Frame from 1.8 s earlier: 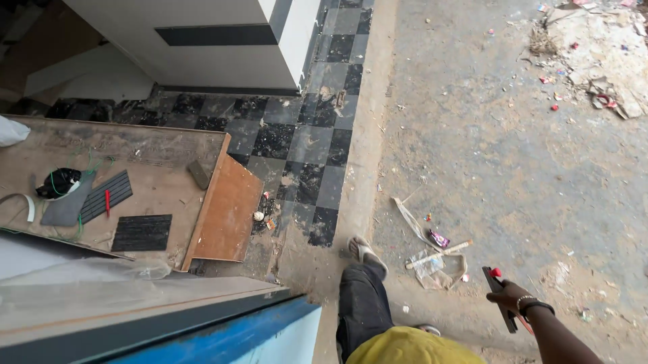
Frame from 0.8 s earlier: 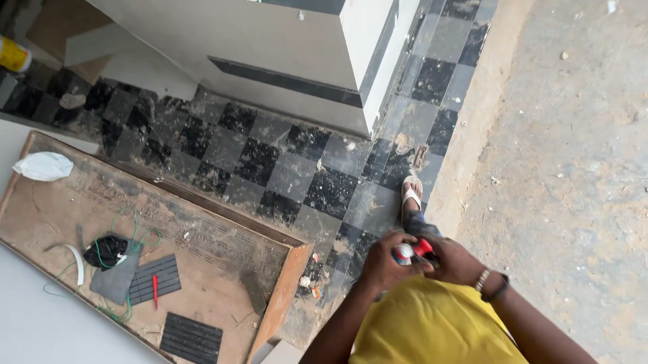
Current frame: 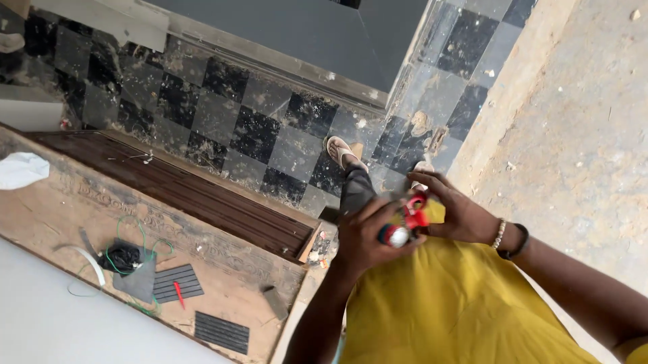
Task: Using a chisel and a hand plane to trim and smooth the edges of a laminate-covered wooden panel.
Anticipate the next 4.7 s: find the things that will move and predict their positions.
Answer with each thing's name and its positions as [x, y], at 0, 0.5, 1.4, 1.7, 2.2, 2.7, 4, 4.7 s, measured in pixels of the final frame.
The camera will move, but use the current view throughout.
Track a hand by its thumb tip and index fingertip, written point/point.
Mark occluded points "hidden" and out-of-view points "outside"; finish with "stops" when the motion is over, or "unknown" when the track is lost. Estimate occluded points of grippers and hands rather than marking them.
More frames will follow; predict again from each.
hand plane with red handles: [415, 212] [386, 175] [356, 175] [357, 158] [317, 146] [274, 140] [271, 147] [268, 140]
chisel with blue and red handle: [385, 233] [354, 170] [335, 197] [276, 217] [147, 180] [137, 88] [242, 104] [239, 108]
left hand: [421, 236]/[401, 199] [371, 192]/[374, 149] [367, 208]/[359, 181] [288, 207]/[277, 200] [127, 176]/[136, 175] [125, 85]/[129, 87] [230, 103]/[229, 106] [220, 90]/[223, 89]
right hand: [417, 226]/[408, 176] [372, 197]/[380, 156] [368, 171]/[361, 171] [354, 153]/[354, 148] [314, 141]/[325, 139] [275, 136]/[293, 134] [267, 153]/[276, 152] [232, 102]/[232, 103]

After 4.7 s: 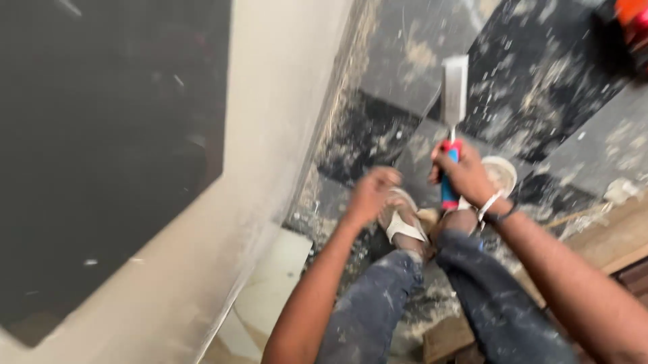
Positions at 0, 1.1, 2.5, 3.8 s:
chisel with blue and red handle: [452, 140] [418, 181] [320, 244] [312, 241]
left hand: [394, 184]/[389, 176] [354, 200]/[344, 180] [320, 253]/[328, 250] [321, 255]/[326, 262]
right hand: [434, 157]/[432, 160] [412, 188]/[407, 182] [315, 235]/[312, 237] [304, 229]/[307, 217]

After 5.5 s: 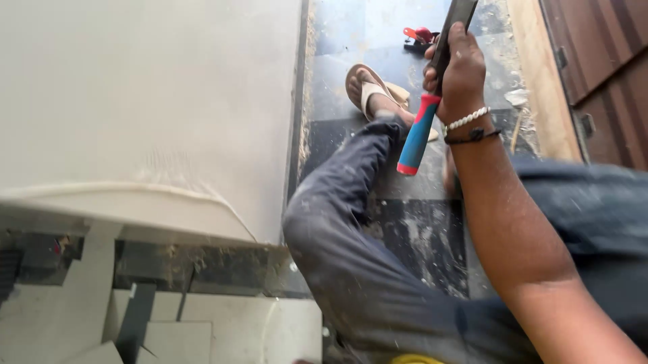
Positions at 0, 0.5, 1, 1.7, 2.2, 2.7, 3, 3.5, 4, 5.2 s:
chisel with blue and red handle: [434, 89] [373, 112] [327, 228] [301, 291] [298, 289] [301, 294] [301, 293] [302, 292] [305, 293] [302, 287]
right hand: [457, 31]/[440, 48] [392, 51]/[384, 65] [327, 186]/[323, 201] [289, 253]/[289, 261] [286, 257]/[286, 263] [287, 259]/[295, 269] [288, 257]/[297, 266] [288, 254]/[298, 265] [288, 255]/[298, 264] [286, 252]/[284, 250]

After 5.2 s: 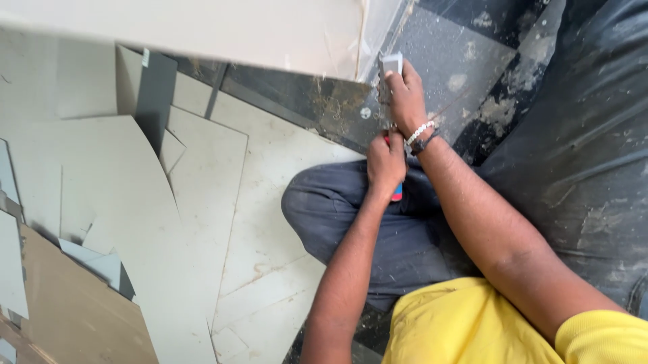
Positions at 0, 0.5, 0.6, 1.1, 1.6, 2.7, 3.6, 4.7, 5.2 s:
chisel with blue and red handle: [392, 127] [395, 122] [395, 118] [397, 120] [401, 111] [516, 150] hidden [427, 149] hidden
left hand: [395, 127]/[398, 138] [400, 119]/[405, 134] [400, 118]/[406, 133] [402, 118]/[406, 134] [407, 111]/[409, 124] [375, 65]/[372, 56] [365, 109]/[353, 114] [366, 108]/[368, 111] [345, 123]/[351, 118]
right hand: [389, 71]/[384, 66] [386, 59]/[382, 66] [385, 57]/[382, 65] [390, 55]/[385, 63] [394, 47]/[389, 51] [569, 56]/[550, 61] unknown

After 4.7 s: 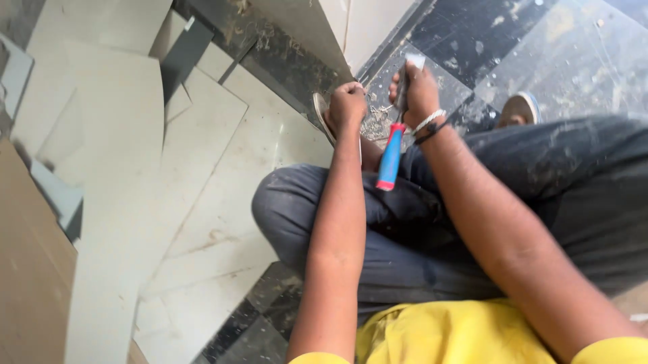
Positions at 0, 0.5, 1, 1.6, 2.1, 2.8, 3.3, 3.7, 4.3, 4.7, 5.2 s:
chisel with blue and red handle: [400, 121] hidden hidden [379, 116] [377, 106] [380, 104] [382, 103] [383, 96] [385, 103] [386, 90] [386, 105]
left hand: [359, 81]/[361, 88] [339, 58]/[345, 62] [308, 80]/[323, 76] [378, 91]/[380, 102] [375, 99]/[380, 112] [380, 93]/[386, 108] [381, 94]/[387, 107] [381, 100]/[386, 111] [384, 97]/[389, 109] [386, 84]/[391, 99] [388, 92]/[392, 107]

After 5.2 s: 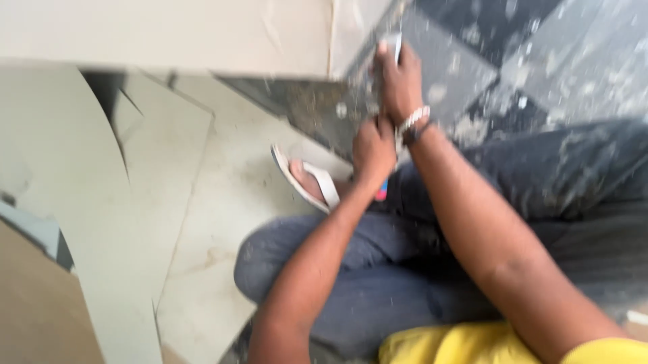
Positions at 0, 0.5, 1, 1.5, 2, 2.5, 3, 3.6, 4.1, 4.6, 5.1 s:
chisel with blue and red handle: [385, 116] [381, 104] [381, 107] [383, 113] [382, 103] [382, 104] [386, 87] [385, 90] [388, 87] [385, 96] [385, 94]
left hand: [385, 103]/[392, 114] [382, 102]/[387, 114] [381, 102]/[386, 113] [382, 106]/[387, 117] [384, 97]/[390, 110] [385, 99]/[390, 110] [389, 92]/[392, 102] [386, 87]/[391, 99] [389, 82]/[394, 96] [389, 99]/[394, 127] [396, 94]/[398, 130]
right hand: [384, 31]/[381, 40] [379, 38]/[375, 44] [376, 37]/[373, 45] [376, 39]/[374, 48] [379, 28]/[377, 40] [380, 30]/[381, 40] [384, 17]/[383, 25] [385, 17]/[385, 25] [389, 13]/[386, 20] [388, 18]/[383, 29] [386, 18]/[381, 33]

